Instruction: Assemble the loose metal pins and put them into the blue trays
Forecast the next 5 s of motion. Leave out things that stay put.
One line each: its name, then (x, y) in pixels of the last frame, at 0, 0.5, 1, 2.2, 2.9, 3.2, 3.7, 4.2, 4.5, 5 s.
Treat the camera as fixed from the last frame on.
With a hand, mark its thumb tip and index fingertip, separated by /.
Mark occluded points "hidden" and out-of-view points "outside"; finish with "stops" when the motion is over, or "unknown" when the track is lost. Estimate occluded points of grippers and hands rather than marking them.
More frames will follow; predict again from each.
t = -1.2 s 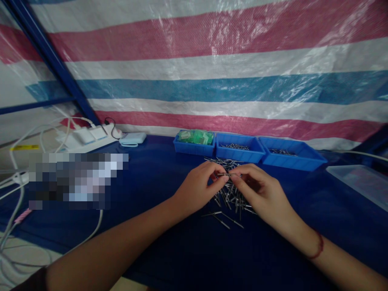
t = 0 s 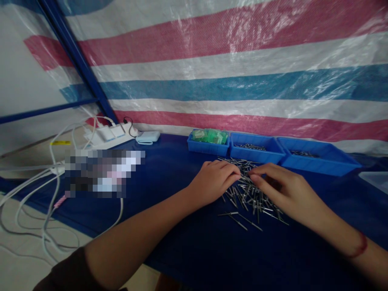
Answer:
thin metal pin: hidden (246, 175) (246, 177) (249, 178) (250, 176) (250, 176) (246, 173) (304, 140) hidden hidden
left hand: (240, 178)/(239, 177) (244, 177)/(247, 173) (246, 177)/(251, 177) (249, 179)/(252, 179) (248, 179)/(252, 179) (248, 178)/(255, 178) (240, 172)/(244, 171) (233, 162)/(235, 154) (227, 176)/(228, 177) (223, 180)/(223, 183)
right hand: (253, 178)/(250, 179) (248, 185)/(244, 188) (246, 186)/(246, 193) (247, 187)/(246, 194) (247, 186)/(245, 193) (247, 185)/(246, 190) (254, 178)/(252, 178) (311, 144)/(308, 150) (314, 146)/(315, 156) (260, 178)/(263, 188)

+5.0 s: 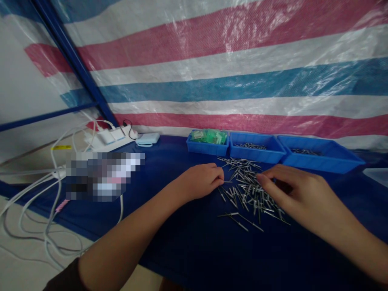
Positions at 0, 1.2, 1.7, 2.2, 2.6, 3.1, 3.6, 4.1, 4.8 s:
thin metal pin: (227, 182) (248, 175) (249, 176) (248, 172) (308, 148) hidden hidden hidden hidden
left hand: (223, 180)/(223, 184) (248, 181)/(250, 187) (248, 182)/(249, 181) (246, 176)/(244, 168) (229, 166)/(233, 162) (232, 178)/(230, 179) (244, 177)/(246, 172) (248, 177)/(247, 177) (246, 176)/(248, 174)
right hand: (259, 178)/(263, 188) (250, 181)/(246, 180) (252, 181)/(247, 177) (257, 174)/(252, 179) (315, 144)/(319, 153) (262, 169)/(262, 172) (249, 185)/(244, 189) (249, 184)/(248, 191) (248, 181)/(249, 186)

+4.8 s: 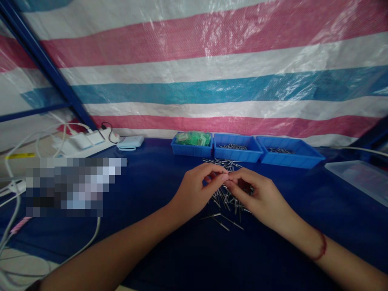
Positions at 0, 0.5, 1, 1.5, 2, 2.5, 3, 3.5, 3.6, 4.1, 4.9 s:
thin metal pin: (229, 175) (227, 175) (289, 142) hidden hidden hidden hidden hidden hidden hidden hidden
thin metal pin: hidden hidden hidden hidden (220, 190) (228, 177) (231, 176) (231, 177) (230, 177) (230, 178) (290, 130)
left hand: (225, 177)/(227, 176) (222, 174)/(223, 177) (223, 185)/(226, 187) (229, 203)/(227, 196) (222, 195)/(222, 192) (228, 185)/(229, 185) (231, 185)/(232, 184) (232, 183)/(232, 188) (231, 183)/(232, 188) (231, 184)/(231, 184) (231, 187)/(232, 181)
right hand: (228, 182)/(229, 187) (234, 180)/(234, 184) (289, 144)/(291, 146) (269, 151)/(268, 147) (243, 170)/(243, 155) (231, 180)/(226, 179) (234, 177)/(231, 179) (233, 179)/(231, 178) (233, 180)/(230, 178) (234, 179)/(230, 179) (293, 136)/(290, 147)

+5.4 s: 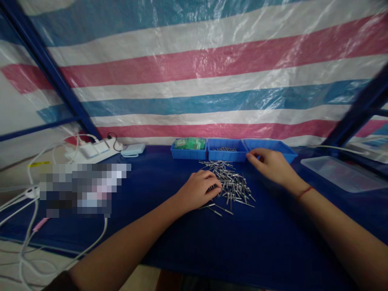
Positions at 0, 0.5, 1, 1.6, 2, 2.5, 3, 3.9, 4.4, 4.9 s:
left hand: (222, 190)/(222, 189) (214, 185)/(221, 186) (215, 185)/(218, 186) (216, 173)/(216, 164) (217, 170)/(219, 170) (217, 171)/(220, 171) (216, 172)/(219, 172) (209, 193)/(212, 187) (212, 190)/(212, 192) (215, 187)/(213, 189)
right hand: (248, 156)/(248, 161) (228, 195)/(224, 190) (223, 187)/(220, 185) (224, 170)/(223, 177) (219, 174)/(218, 182) (219, 175)/(217, 182) (225, 173)/(226, 178) (246, 159)/(246, 157) (233, 171)/(232, 170) (229, 175)/(228, 177)

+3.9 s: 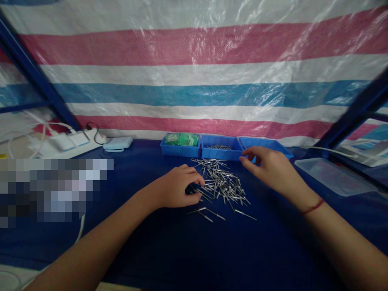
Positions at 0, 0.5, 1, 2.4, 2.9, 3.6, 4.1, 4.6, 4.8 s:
thin metal pin: hidden hidden hidden (209, 171) (252, 139) hidden hidden hidden hidden
left hand: (199, 196)/(203, 189) (203, 193)/(203, 195) (206, 189)/(204, 192) (211, 175)/(210, 172) (209, 177)/(210, 170) (200, 186)/(201, 190) (209, 173)/(214, 168) (206, 170)/(211, 166) (211, 175)/(217, 174)
right hand: (242, 159)/(241, 157) (227, 173)/(225, 171) (223, 177)/(221, 179) (218, 173)/(215, 171) (249, 147)/(247, 154) (227, 163)/(229, 175) (209, 186)/(207, 181) (216, 175)/(214, 178) (219, 171)/(217, 173)

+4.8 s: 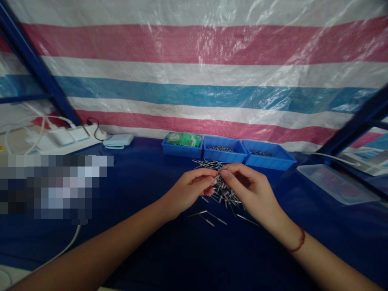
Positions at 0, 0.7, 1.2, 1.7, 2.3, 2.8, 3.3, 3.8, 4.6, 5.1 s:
left hand: (214, 178)/(220, 176) (220, 180)/(220, 182) (214, 172)/(212, 171) (206, 172)/(209, 169) (203, 193)/(203, 194) (206, 187)/(212, 180) (213, 181)/(211, 180) (212, 179)/(212, 179) (206, 178)/(203, 178) (197, 189)/(194, 192)
right hand: (223, 174)/(220, 176) (221, 178)/(217, 176) (218, 177)/(215, 181) (265, 150)/(257, 156) (218, 180)/(224, 194) (211, 192)/(206, 191) (212, 186)/(209, 192) (213, 186)/(210, 189) (257, 151)/(257, 155) (259, 151)/(256, 151)

